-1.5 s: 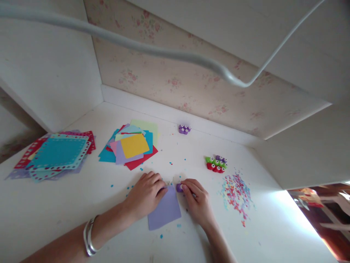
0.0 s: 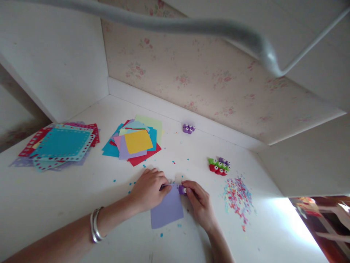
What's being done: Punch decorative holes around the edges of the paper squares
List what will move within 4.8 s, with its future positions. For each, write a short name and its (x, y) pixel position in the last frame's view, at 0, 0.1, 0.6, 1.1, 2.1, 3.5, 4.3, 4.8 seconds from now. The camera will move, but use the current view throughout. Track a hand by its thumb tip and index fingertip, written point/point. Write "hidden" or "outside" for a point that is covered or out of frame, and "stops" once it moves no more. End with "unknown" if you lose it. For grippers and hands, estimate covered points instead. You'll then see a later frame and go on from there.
lavender paper square: (166, 206) (166, 206) (167, 206) (169, 206) (171, 205) (170, 205) (166, 199) (167, 197)
purple one-eyed craft punch: (182, 190) (183, 190) (180, 191) (179, 191) (178, 191) (183, 188) (204, 184) (221, 157)
left hand: (171, 187)/(166, 191) (171, 186)/(166, 191) (172, 186)/(167, 190) (172, 208)/(172, 190) (173, 207)/(172, 192) (172, 208)/(172, 192) (168, 201)/(172, 190) (167, 200)/(172, 190)
right hand: (188, 189)/(182, 187) (188, 189)/(182, 187) (187, 190)/(180, 189) (186, 187)/(181, 182) (183, 186)/(180, 185) (188, 180)/(183, 174) (210, 181)/(207, 177) (225, 154)/(220, 152)

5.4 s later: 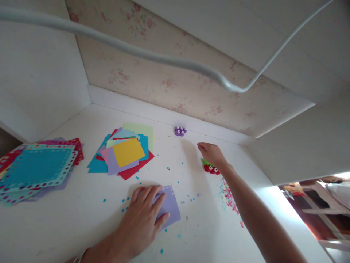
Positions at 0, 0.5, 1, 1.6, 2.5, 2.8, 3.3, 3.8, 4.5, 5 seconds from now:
lavender paper square: (165, 207) (165, 207) (160, 205) (168, 215) (165, 217) (167, 213) (169, 217) stops
purple one-eyed craft punch: (182, 134) (183, 137) (185, 180) (185, 192) (180, 197) stops
left hand: (166, 214)/(167, 197) (164, 211)/(167, 193) (160, 206)/(168, 192) (173, 229)/(173, 203) (163, 212)/(171, 208) (164, 203)/(169, 194) stops
right hand: (200, 147)/(196, 146) (183, 137)/(180, 135) (187, 182)/(184, 176) (189, 200)/(186, 192) (186, 202)/(182, 194) (186, 200)/(183, 194) (187, 201)/(185, 195) (187, 200)/(185, 195) (187, 201)/(184, 197) (187, 199)/(186, 194)

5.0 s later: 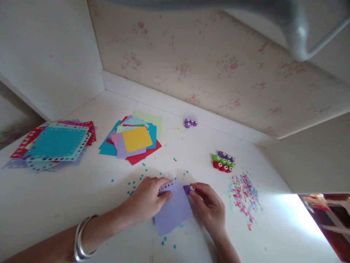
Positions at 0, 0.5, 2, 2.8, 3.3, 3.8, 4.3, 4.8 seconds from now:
purple one-eyed craft punch: (188, 189) (188, 189) (182, 193) (178, 190) (178, 189) (180, 189) (178, 188) (180, 190)
left hand: (170, 193)/(174, 185) (170, 192)/(173, 190) (175, 216)/(176, 199) (175, 216)/(175, 198) (175, 216)/(176, 198) (174, 213)/(176, 195) (175, 213)/(176, 196) (175, 219)/(177, 197)
right hand: (192, 191)/(191, 187) (193, 194)/(193, 188) (220, 193)/(215, 217) (188, 185)/(197, 206) (192, 185)/(198, 208) (188, 184)/(197, 207) (183, 179)/(192, 202) (178, 179)/(186, 202)

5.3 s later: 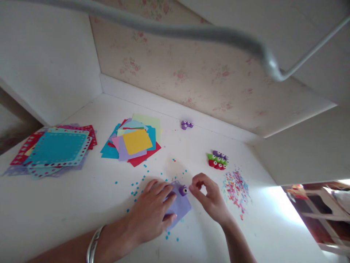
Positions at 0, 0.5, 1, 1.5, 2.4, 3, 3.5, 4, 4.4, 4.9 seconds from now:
lavender paper square: (173, 205) (173, 202) (173, 194) (173, 194) (169, 194) (171, 189) (170, 193) stops
purple one-eyed craft punch: (183, 191) (198, 185) (226, 162) (213, 151) stops
purple one-eyed craft punch: (184, 126) (184, 126) (184, 126) (184, 126) (187, 135) (191, 186) (188, 183) (188, 184) (186, 185) (184, 186)
left hand: (178, 216)/(178, 197) (174, 211)/(178, 198) (170, 202)/(178, 197) (168, 199)/(178, 194) (163, 188)/(170, 175) (167, 182)/(169, 174) (168, 186)/(171, 176) (168, 185)/(170, 176) (168, 185)/(169, 176) (170, 188)/(173, 179)
right hand: (192, 187)/(192, 187) (202, 189)/(198, 183) (229, 165)/(225, 161) (219, 153)/(210, 152) (188, 134)/(186, 133) (193, 190)/(190, 184) (191, 187)/(190, 182) (191, 188)/(190, 183) (189, 190)/(187, 185) (187, 191)/(184, 185)

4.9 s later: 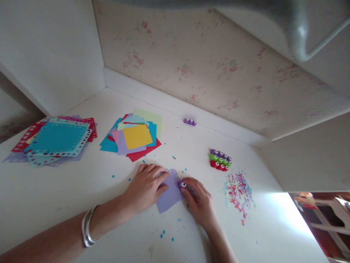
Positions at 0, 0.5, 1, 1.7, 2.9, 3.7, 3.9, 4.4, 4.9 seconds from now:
purple one-eyed craft punch: (182, 185) (181, 184) (181, 184) (176, 180) (177, 181) (177, 184) (177, 184) (172, 182) (171, 181)
left hand: (167, 186)/(171, 176) (169, 187)/(171, 185) (169, 187)/(171, 187) (168, 187)/(168, 188) (168, 186)/(168, 186) (176, 198)/(177, 193) (175, 198)/(173, 195) (172, 196)/(169, 196) (173, 193)/(168, 196)
right hand: (184, 189)/(182, 184) (184, 190)/(181, 184) (191, 189)/(189, 184) (184, 180)/(194, 199) (183, 175)/(191, 193) (191, 169)/(202, 189) (201, 162)/(206, 187) (182, 168)/(191, 184) (179, 172)/(189, 190)

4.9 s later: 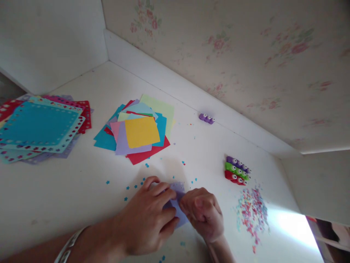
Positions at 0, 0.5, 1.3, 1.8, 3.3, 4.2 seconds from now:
lavender paper square: (172, 206) (174, 215) (171, 215) (175, 207) (172, 206) (172, 208)
purple one-eyed craft punch: (180, 198) (183, 206) (207, 205) (255, 173) hidden (263, 176)
purple one-eyed craft punch: (211, 121) (211, 121) (211, 121) (211, 121) (213, 125) (195, 208)
left hand: (182, 221)/(174, 222) (179, 221)/(172, 219) (174, 219)/(174, 217) (171, 207)/(178, 206) (166, 203)/(178, 182) (169, 201)/(178, 193)
right hand: (196, 200)/(205, 223) (202, 201)/(209, 220) (212, 212)/(207, 202) (260, 176)/(255, 169) (214, 125)/(214, 122) (201, 218)/(196, 207)

